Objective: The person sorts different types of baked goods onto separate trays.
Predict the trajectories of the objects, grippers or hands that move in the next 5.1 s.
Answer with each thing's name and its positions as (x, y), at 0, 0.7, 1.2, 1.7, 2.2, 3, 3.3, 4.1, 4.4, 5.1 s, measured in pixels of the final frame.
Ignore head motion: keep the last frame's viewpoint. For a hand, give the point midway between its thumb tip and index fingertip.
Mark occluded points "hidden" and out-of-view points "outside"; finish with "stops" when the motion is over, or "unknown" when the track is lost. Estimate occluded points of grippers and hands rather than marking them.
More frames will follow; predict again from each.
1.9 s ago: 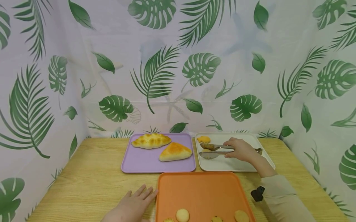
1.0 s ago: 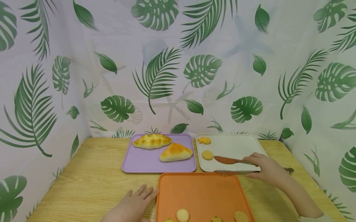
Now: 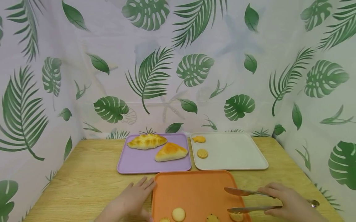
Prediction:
metal tongs: (267, 202) (264, 204) (254, 186) (247, 164) (241, 151) (234, 140) (232, 138) (236, 141) (239, 144) (243, 166)
round light brown biscuit: (236, 216) (234, 208) (226, 192) (221, 168) (216, 153) (213, 141) stops
right hand: (258, 194) (255, 198) (247, 181) (241, 161) (235, 148) (230, 138) (228, 136) (231, 137) (234, 142) (237, 163)

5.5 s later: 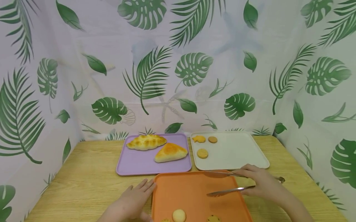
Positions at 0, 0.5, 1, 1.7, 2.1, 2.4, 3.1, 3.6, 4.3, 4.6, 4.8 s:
metal tongs: (245, 181) (238, 195) (237, 201) (234, 200) (233, 197) (236, 193) (254, 173) (248, 158) (241, 152) stops
chocolate chip cookie: (213, 219) (213, 219) (213, 219) (209, 214) (208, 210) (210, 204) (224, 176) (220, 159) (216, 152) stops
right hand: (236, 177) (235, 189) (232, 197) (229, 194) (230, 193) (233, 188) (247, 169) (242, 155) (236, 149) stops

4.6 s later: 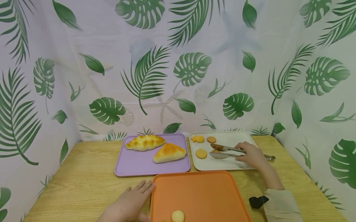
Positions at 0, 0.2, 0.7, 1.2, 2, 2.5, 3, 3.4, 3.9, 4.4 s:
metal tongs: (240, 153) (240, 153) (244, 149) (239, 149) (216, 166) (200, 184) (198, 192) (199, 190) (203, 184) (201, 186)
pale round cookie: (178, 216) (178, 216) (178, 216) (178, 216) (178, 216) (178, 216) (178, 216) (179, 213) (181, 207) (180, 204)
right hand: (236, 150) (235, 150) (240, 146) (234, 147) (212, 164) (202, 180) (200, 187) (202, 185) (205, 180) (204, 183)

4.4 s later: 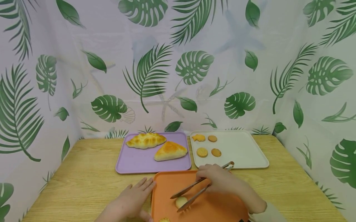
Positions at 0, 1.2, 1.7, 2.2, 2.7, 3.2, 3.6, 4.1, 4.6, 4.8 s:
metal tongs: (202, 184) (242, 154) (250, 148) (252, 146) (249, 142) (246, 142) (248, 143) (252, 152) (251, 164) (245, 167)
pale round cookie: (181, 202) (212, 157) (221, 146) (228, 139) (229, 136) (227, 136) stops
right hand: (205, 181) (236, 152) (244, 146) (247, 143) (245, 139) (242, 139) (244, 139) (248, 147) (242, 159) (238, 163)

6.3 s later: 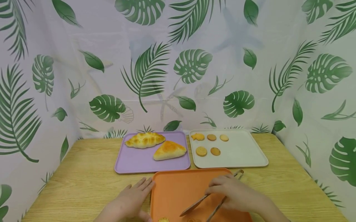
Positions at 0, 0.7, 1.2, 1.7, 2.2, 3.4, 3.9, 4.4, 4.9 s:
metal tongs: (216, 196) (212, 196) (212, 196) (217, 189) (229, 178) (264, 159) (263, 158) (258, 156) (257, 157)
brown pretzel-shaped cookie: (194, 221) (188, 215) (187, 213) (190, 204) (200, 187) (232, 155) (234, 153) (231, 151) (231, 152)
right hand: (215, 192) (211, 191) (212, 193) (216, 186) (227, 175) (256, 155) (256, 153) (250, 152) (250, 153)

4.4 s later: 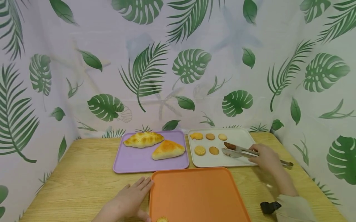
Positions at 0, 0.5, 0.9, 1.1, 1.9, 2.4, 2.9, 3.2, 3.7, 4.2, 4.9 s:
metal tongs: (256, 155) (255, 156) (253, 145) (254, 138) (230, 151) (215, 167) (203, 187) (203, 194) (209, 181) (213, 180) (210, 181)
right hand: (248, 151) (249, 152) (247, 141) (248, 135) (226, 148) (213, 163) (203, 184) (203, 190) (210, 177) (214, 176) (210, 177)

